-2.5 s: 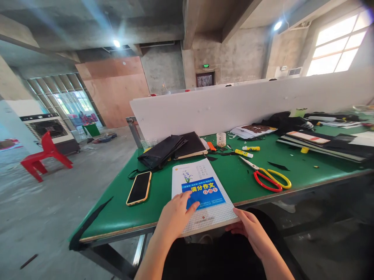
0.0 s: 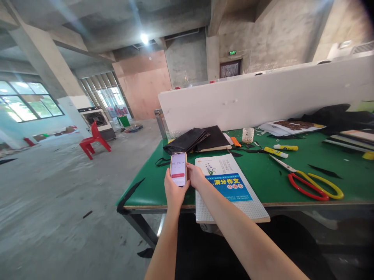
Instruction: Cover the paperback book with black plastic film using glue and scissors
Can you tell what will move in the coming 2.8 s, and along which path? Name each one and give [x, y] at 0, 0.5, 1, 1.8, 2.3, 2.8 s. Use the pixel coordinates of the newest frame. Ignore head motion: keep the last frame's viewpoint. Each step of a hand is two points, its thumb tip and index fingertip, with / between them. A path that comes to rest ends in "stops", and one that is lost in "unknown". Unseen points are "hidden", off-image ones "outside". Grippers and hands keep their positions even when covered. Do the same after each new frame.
smartphone in yellow case: [178, 170] [181, 173] [168, 175] stops
large black plastic film sheet: [216, 257] [216, 257] [225, 249] [234, 257] [238, 243] [244, 220]
left hand: [187, 180]/[169, 168] [186, 182]/[174, 170] [175, 180]/[161, 171] [183, 277]/[189, 249] unknown
right hand: [185, 165]/[181, 162] [233, 167]/[232, 160] [278, 238]/[274, 245] outside/[280, 253] unknown

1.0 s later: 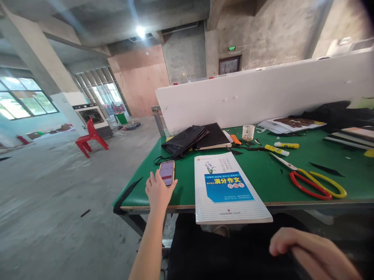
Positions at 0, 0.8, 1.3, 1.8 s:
large black plastic film sheet: [228, 253] [235, 256] [240, 244] [250, 224]
left hand: [174, 179]/[160, 169] [183, 278]/[189, 249] unknown
right hand: [284, 241]/[279, 248] outside/[281, 251] unknown

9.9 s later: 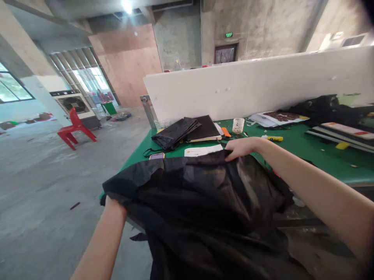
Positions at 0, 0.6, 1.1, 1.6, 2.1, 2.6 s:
large black plastic film sheet: [207, 210] [213, 211] [208, 201] [208, 200] [212, 200] [210, 198]
right hand: [225, 162]/[224, 161] [200, 136]/[196, 137] [217, 133]/[219, 133] [212, 139]/[211, 131] [206, 171]/[212, 157] [226, 164]/[226, 152]

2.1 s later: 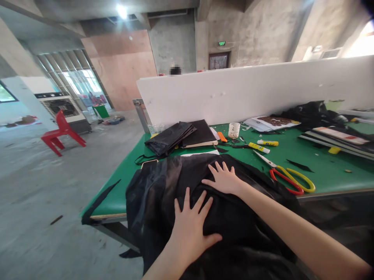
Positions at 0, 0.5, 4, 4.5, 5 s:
white and blue paperback book: [200, 153] [200, 153] hidden hidden [210, 187]
large black plastic film sheet: [210, 214] [208, 211] [220, 208] [223, 208] [275, 223]
left hand: [221, 241]/[214, 199] [184, 220]/[182, 194] unknown
right hand: [203, 180]/[209, 164] [223, 172]/[223, 159] [205, 175]/[208, 162] [209, 171]/[209, 162] [229, 168]/[220, 163]

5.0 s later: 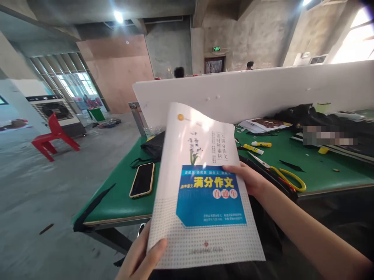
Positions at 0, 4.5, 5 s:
white and blue paperback book: [205, 189] [208, 191] [214, 190]
large black plastic film sheet: [266, 222] [173, 210] [177, 217]
right hand: [223, 169]/[215, 165] [214, 166]/[211, 169] [221, 167]/[218, 170]

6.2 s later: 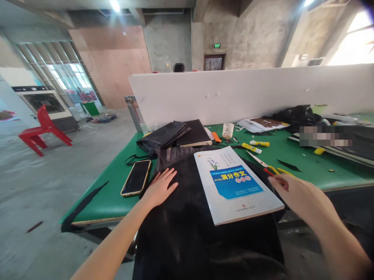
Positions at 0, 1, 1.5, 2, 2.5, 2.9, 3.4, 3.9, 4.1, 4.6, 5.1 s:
white and blue paperback book: [234, 182] [231, 181] [209, 185] [207, 186] stops
large black plastic film sheet: [199, 218] [196, 232] [203, 254] stops
left hand: [177, 184]/[178, 172] [163, 173]/[156, 162] [146, 168]/[154, 163] [150, 168]/[156, 165] [152, 168]/[157, 166] [152, 169]/[158, 167] [153, 169]/[158, 167] [153, 169]/[158, 168] [152, 169]/[158, 168] [153, 169]/[158, 168] [159, 170]/[160, 167]
right hand: [271, 179]/[273, 180] [266, 187]/[266, 188] [195, 263]/[181, 257] [316, 199]/[326, 193] [313, 209]/[312, 211] [303, 214]/[308, 219] [309, 231]/[307, 228] [297, 224]/[303, 223] [290, 225]/[287, 219] [294, 251]/[278, 222] [249, 205]/[240, 224]

